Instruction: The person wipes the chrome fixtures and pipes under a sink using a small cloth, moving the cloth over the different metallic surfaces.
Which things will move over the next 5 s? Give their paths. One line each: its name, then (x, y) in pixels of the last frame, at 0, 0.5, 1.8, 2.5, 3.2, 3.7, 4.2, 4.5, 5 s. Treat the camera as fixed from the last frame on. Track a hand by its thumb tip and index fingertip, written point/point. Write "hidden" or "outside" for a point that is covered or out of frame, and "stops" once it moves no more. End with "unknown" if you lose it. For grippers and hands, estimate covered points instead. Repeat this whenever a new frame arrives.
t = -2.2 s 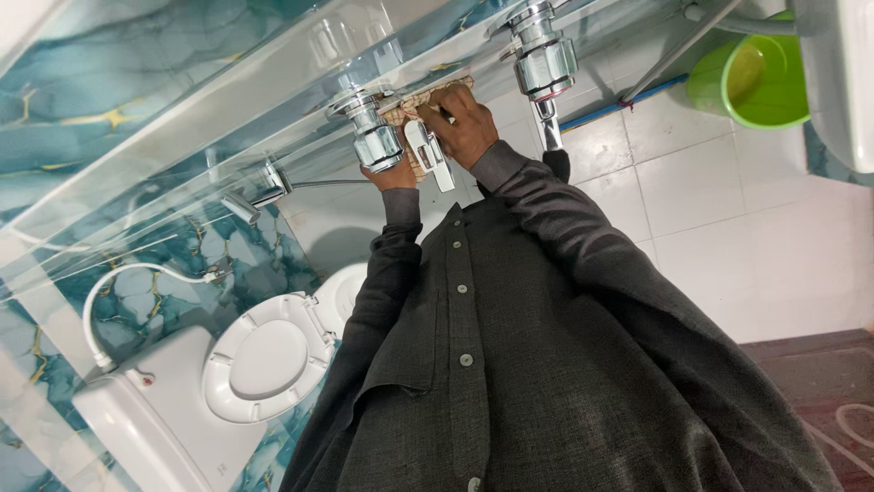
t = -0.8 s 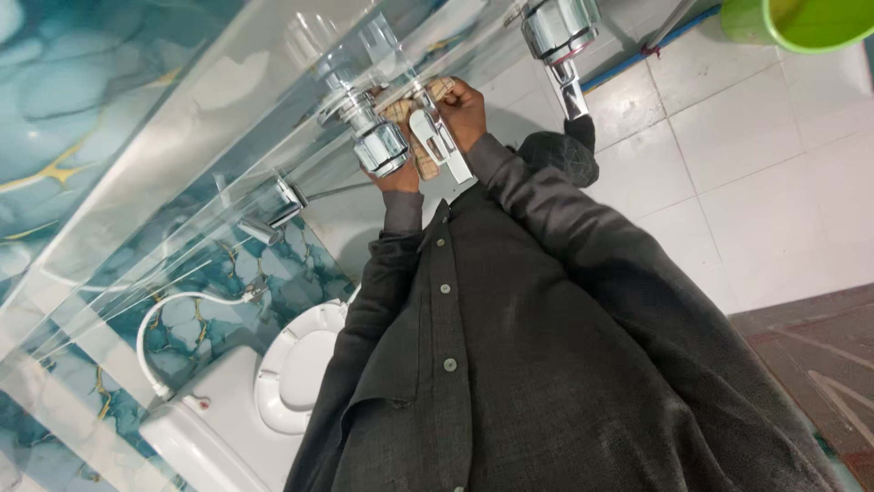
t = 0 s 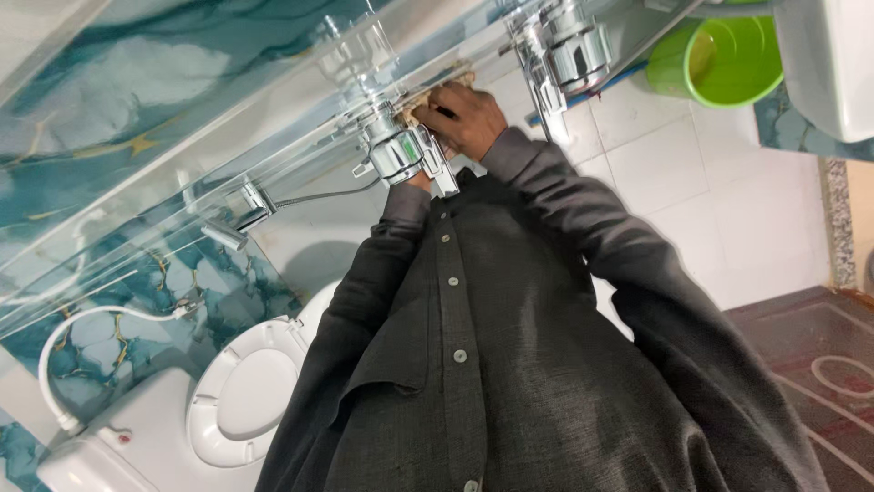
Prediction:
beige checkered cloth: (423, 98) (412, 102) (377, 101) (389, 108) (402, 113) (403, 107) (400, 112) stops
left hand: (409, 148)/(417, 144) (370, 140)/(365, 129) (343, 161)/(344, 137) (355, 137)/(352, 130) (374, 133)/(363, 117) (376, 129)/(373, 119) (376, 132)/(373, 126) (373, 131)/(366, 123) (377, 136)/(363, 127)
right hand: (433, 118)/(413, 107) (428, 103)/(433, 110) (383, 138)/(375, 135) (390, 130)/(395, 82) (415, 97)/(412, 90) (416, 98)/(413, 91) (413, 102)/(412, 102) (413, 102)/(410, 95) (414, 111)/(414, 103)

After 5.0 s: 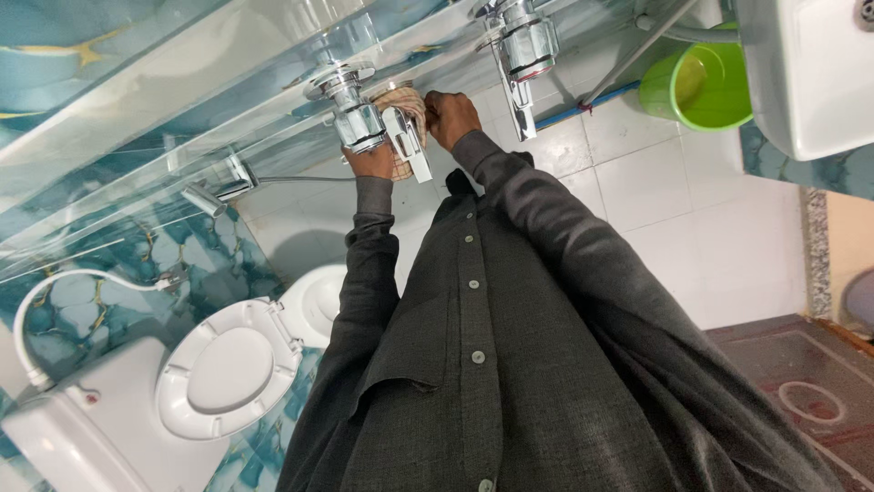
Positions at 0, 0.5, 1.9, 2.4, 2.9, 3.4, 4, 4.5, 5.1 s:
beige checkered cloth: (406, 104) (399, 97) (399, 94) (427, 176) (423, 172) (418, 186) (425, 189) (421, 180) (430, 165)
left hand: (383, 124)/(370, 114) (387, 124)/(369, 113) (378, 114)/(379, 118) (394, 175)/(402, 173) (383, 198)/(377, 176) (373, 204)/(346, 199) (379, 203)/(359, 188) (354, 209)/(363, 210) (391, 194)/(391, 187)
right hand: (427, 103)/(427, 94) (425, 99)/(421, 88) (416, 102)/(412, 75) (448, 147)/(446, 147) (464, 127)/(477, 107) (456, 148)/(461, 149) (455, 166)/(457, 158) (469, 145)/(470, 155) (468, 124)/(467, 132)

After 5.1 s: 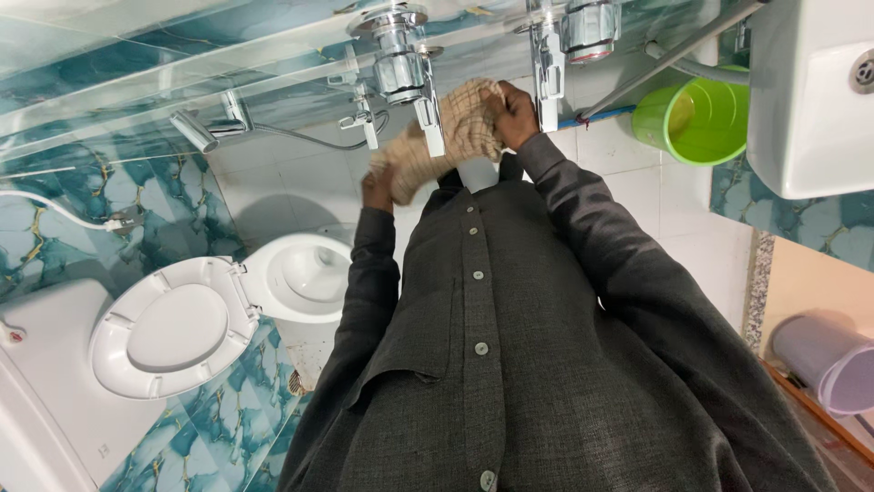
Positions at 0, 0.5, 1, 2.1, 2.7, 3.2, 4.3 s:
beige checkered cloth: (440, 135) (398, 109) (378, 98) (443, 63) (442, 85) stops
left hand: (393, 160)/(393, 154) (358, 99)/(361, 91) (352, 91)/(362, 86) (416, 102)/(422, 108) (412, 119)/(413, 100) (426, 119)/(433, 123) (375, 112)/(393, 98)
right hand: (487, 97)/(484, 107) (471, 62)/(463, 51) (468, 66)/(466, 60) (466, 85)/(458, 61) (454, 104)/(444, 91) (447, 113)/(443, 105) (406, 163)/(397, 116)

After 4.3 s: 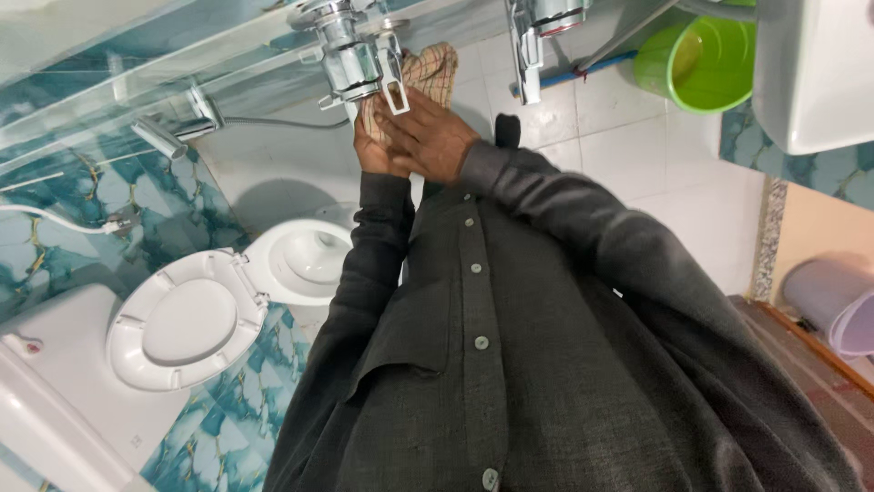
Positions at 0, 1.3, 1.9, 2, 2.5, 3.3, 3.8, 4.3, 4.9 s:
beige checkered cloth: (426, 77) (439, 114) (422, 91) (422, 71) (422, 64) (425, 78) (424, 84) (406, 52) (423, 141)
left hand: (359, 110)/(377, 92) (408, 106)/(401, 89) (407, 118)/(397, 93) (398, 100)/(406, 92) (389, 120)/(385, 95) (376, 138)/(388, 107) (397, 117)/(418, 95) (398, 123)/(412, 102) (392, 122)/(410, 114)
right hand: (395, 165)/(381, 116) (441, 112)/(432, 98) (429, 105)/(420, 100) (427, 87)/(415, 69) (434, 103)/(433, 66) (384, 144)/(360, 100) (375, 112)/(377, 75) (393, 121)/(378, 83) (395, 68)/(377, 32)

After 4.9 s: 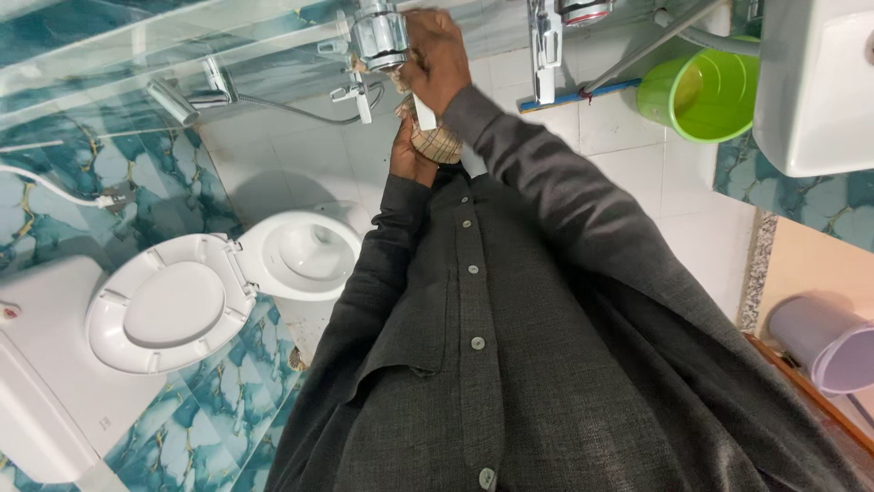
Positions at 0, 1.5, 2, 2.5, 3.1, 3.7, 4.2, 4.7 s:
beige checkered cloth: (432, 137) (429, 140) (440, 136) (398, 94) (419, 109) (404, 120) (427, 114) (443, 94)
left hand: (401, 116)/(421, 110) (401, 130)/(423, 121) (404, 140)/(423, 129) (347, 115)/(367, 92) (406, 122)/(395, 102) (375, 143)/(383, 121) (411, 115)/(403, 93) (410, 105)/(416, 75)
right hand: (412, 61)/(398, 24) (407, 35)/(408, 24) (465, 98)/(456, 87) (465, 64)/(443, 60) (427, 101)/(435, 61) (453, 85)/(439, 71) (457, 101)/(450, 82) (456, 100)/(452, 61)

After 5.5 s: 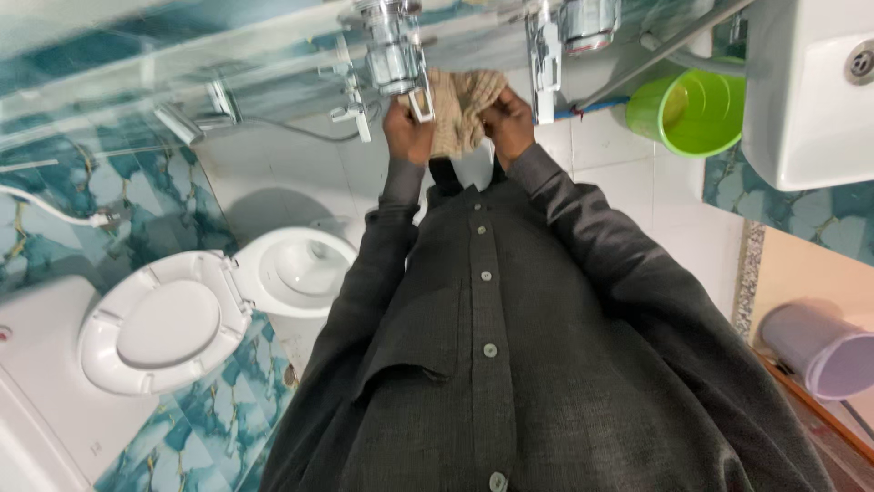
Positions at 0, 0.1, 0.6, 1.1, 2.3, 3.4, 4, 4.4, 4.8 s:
beige checkered cloth: (457, 109) (455, 102) (443, 119) (414, 114) (435, 102) (409, 132) (402, 132) (395, 126) (395, 128)
left hand: (427, 107)/(419, 95) (425, 97)/(427, 100) (439, 153)/(414, 110) (385, 105)/(399, 90) (428, 82)/(420, 74) (369, 126)/(387, 108) (378, 111)/(397, 96) (379, 107)/(397, 91) (375, 103)/(391, 86)
right hand: (479, 109)/(478, 85) (478, 108)/(476, 87) (461, 113)/(450, 96) (443, 92)/(431, 59) (445, 99)/(440, 70) (446, 105)/(439, 88) (395, 102)/(396, 83) (423, 92)/(413, 62) (416, 92)/(404, 60)

